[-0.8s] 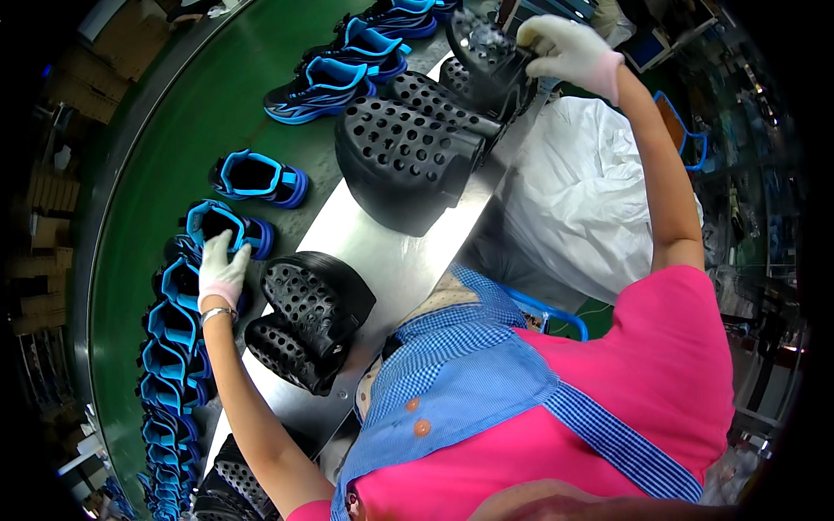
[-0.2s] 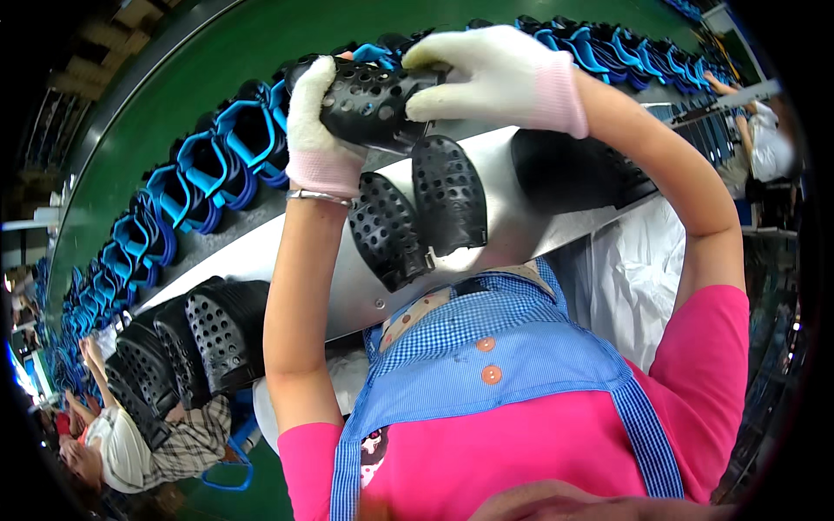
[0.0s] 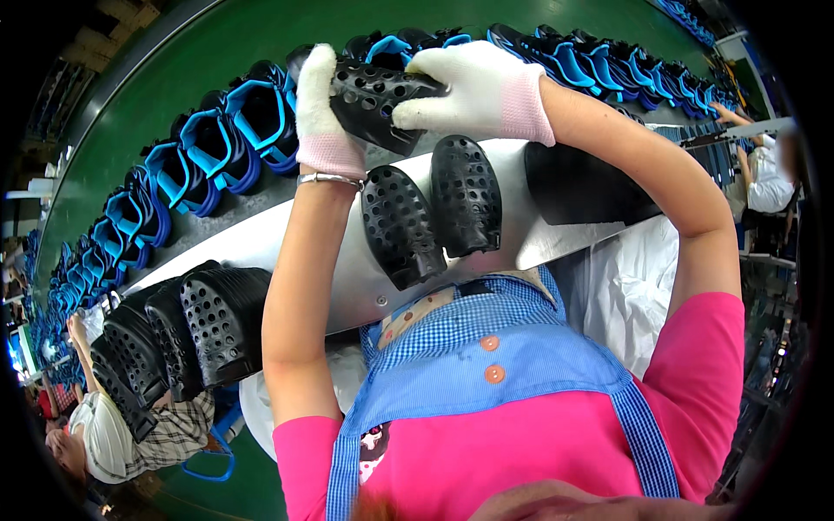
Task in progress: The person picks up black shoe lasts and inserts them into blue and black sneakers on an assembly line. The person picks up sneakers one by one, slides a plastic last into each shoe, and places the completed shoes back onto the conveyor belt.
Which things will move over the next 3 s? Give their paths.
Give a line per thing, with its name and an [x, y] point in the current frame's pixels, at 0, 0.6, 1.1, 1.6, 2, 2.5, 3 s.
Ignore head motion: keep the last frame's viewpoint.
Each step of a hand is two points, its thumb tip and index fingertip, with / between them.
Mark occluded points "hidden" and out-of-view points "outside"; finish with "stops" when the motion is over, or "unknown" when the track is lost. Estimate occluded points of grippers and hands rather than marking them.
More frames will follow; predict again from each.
black perforated plastic shoe last: [380, 102] [415, 85] hidden hidden hidden hidden hidden
blue and black sneaker: [382, 76] [380, 73] [377, 81] [368, 84] [363, 85] [335, 82] [345, 77]
black perforated plastic shoe last: hidden hidden hidden hidden [684, 178] [658, 162] [661, 162]
left hand: [326, 45]/[356, 42] [413, 123]/[403, 101] [425, 127]/[410, 120] [408, 123]/[392, 116] [385, 125]/[372, 123] [354, 119]/[337, 101] [365, 120]/[347, 98]
right hand: [400, 120]/[427, 92] [436, 72]/[457, 66] [388, 90]/[395, 83] [382, 98]/[386, 87] [693, 118]/[691, 111] [668, 189]/[667, 172] [667, 197]/[668, 178]

